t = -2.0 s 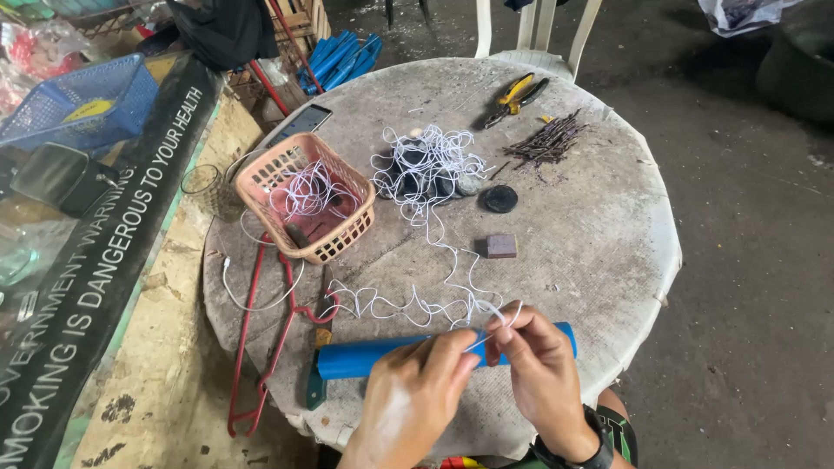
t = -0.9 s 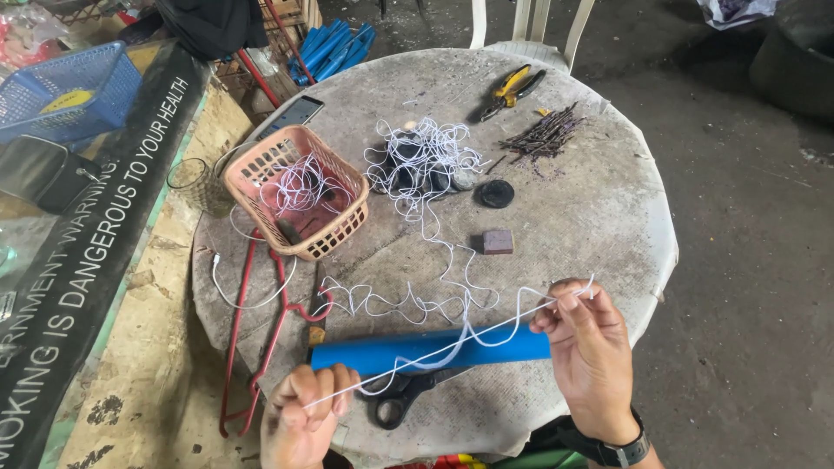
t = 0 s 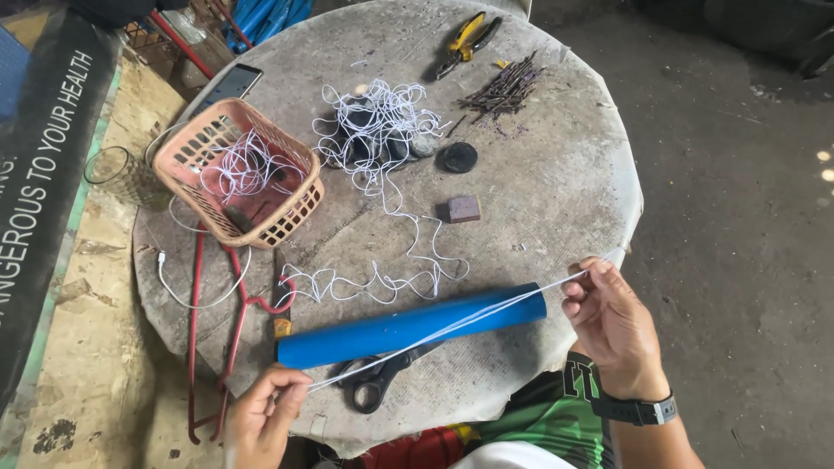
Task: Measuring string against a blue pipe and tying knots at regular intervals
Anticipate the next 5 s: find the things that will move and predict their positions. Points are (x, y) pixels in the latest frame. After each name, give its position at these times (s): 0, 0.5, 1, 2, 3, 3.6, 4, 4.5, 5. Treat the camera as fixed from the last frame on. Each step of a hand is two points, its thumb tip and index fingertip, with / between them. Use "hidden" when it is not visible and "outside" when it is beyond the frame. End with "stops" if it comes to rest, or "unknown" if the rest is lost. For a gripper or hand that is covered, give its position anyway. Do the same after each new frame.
short length of white string: (446, 331) (439, 336) (434, 332) (430, 330) (416, 335) (337, 379) (380, 350) (411, 330) (415, 327)
left hand: (301, 388)/(311, 388) (274, 383)/(290, 401) (266, 378)/(283, 386) (278, 354)/(281, 352) (266, 361)/(260, 364) (138, 420)/(125, 429) (215, 377)/(213, 371) (271, 353)/(271, 359) (272, 349)/(271, 357)
right hand: (598, 265)/(584, 268) (599, 266)/(593, 264) (597, 271)/(594, 273) (591, 292)/(588, 292) (584, 292)/(576, 294) (527, 342)/(519, 327) (541, 336)/(534, 331) (552, 309)/(547, 304) (549, 309)/(552, 306)

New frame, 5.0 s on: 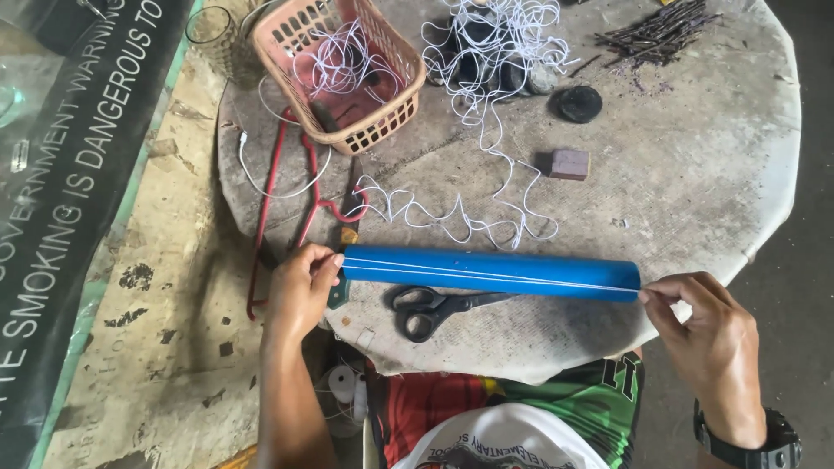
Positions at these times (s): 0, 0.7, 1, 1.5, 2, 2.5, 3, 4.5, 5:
short length of white string: (489, 276) (482, 277) (673, 259) (581, 272) (583, 271) (586, 298) (594, 287) (575, 290) (579, 296)
left hand: (339, 257)/(336, 265) (328, 262)/(324, 265) (398, 254)/(374, 240) (615, 343)/(620, 341) (591, 308)/(582, 301) (584, 296)/(561, 297) (589, 306)/(588, 293) (562, 276)/(558, 279) (569, 277)/(563, 283)
right hand: (645, 299)/(649, 296) (653, 299)/(652, 296) (661, 298)/(646, 307) (584, 301)/(577, 306) (604, 295)/(593, 308) (607, 317)/(591, 307) (616, 306)/(596, 297) (603, 290)/(601, 282) (601, 298)/(597, 290)

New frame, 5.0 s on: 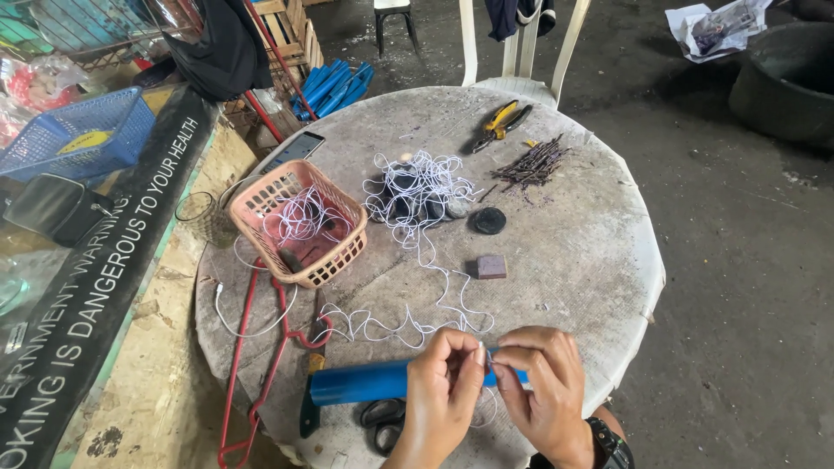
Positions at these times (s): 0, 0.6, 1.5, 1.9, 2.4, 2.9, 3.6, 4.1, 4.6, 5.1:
short length of white string: (489, 366) (500, 358) (494, 356) (490, 363) (490, 356) (496, 370) (492, 359) (492, 351) stops
right hand: (500, 363)/(499, 358) (513, 361)/(506, 357) (505, 351)/(501, 350) (504, 359)/(495, 354) (502, 349)/(494, 349) (533, 337)/(522, 330) (500, 365)/(498, 353) (499, 355)/(494, 356) (495, 353)/(493, 354) (492, 353)/(489, 353)

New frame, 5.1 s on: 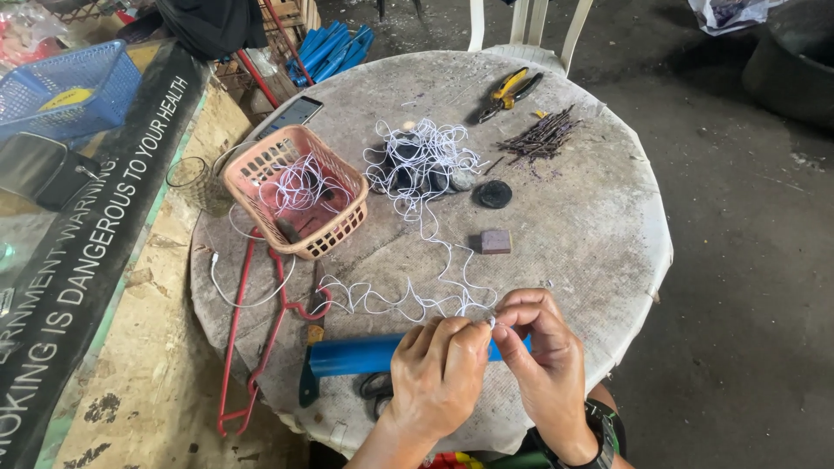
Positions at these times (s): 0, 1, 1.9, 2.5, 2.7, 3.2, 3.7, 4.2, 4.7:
left hand: (488, 328)/(481, 331) (480, 328)/(475, 331) (474, 335)/(475, 334) (479, 330)/(476, 331) (479, 328)/(476, 331) (474, 321)/(474, 323) (469, 322)/(469, 323) (476, 328)/(471, 334) unknown
right hand: (496, 325)/(493, 326) (494, 326)/(491, 327) (493, 329)/(489, 332) (494, 326)/(496, 322) (493, 323)/(495, 320) (488, 313)/(489, 319) (488, 318)/(488, 310) (498, 311)/(494, 308) unknown

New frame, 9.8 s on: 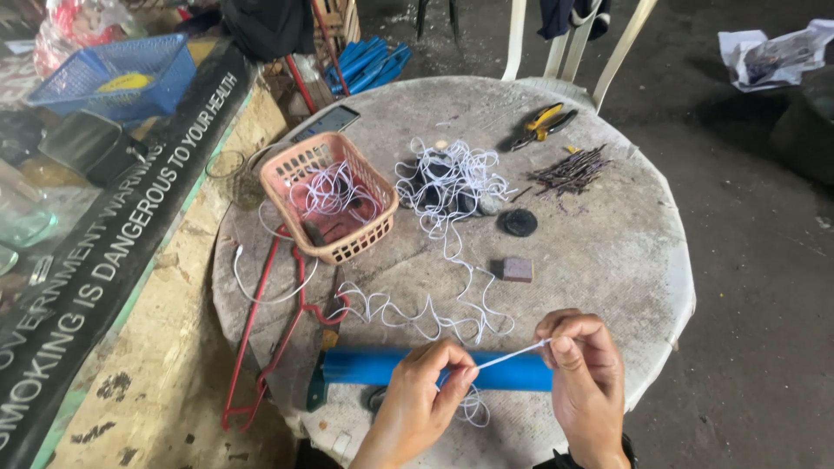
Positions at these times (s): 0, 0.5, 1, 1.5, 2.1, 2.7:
short length of white string: (503, 358) (502, 380) (514, 386) (527, 386) (532, 379) (532, 378)
left hand: (473, 368)/(465, 377) (517, 375)/(502, 372) (520, 395)/(504, 386) (531, 389)/(523, 381) (525, 379)/(520, 386) (525, 380)/(520, 377)
right hand: (562, 339)/(555, 340) (521, 374)/(515, 372) (529, 378)/(523, 376) (547, 382)/(540, 378) stops

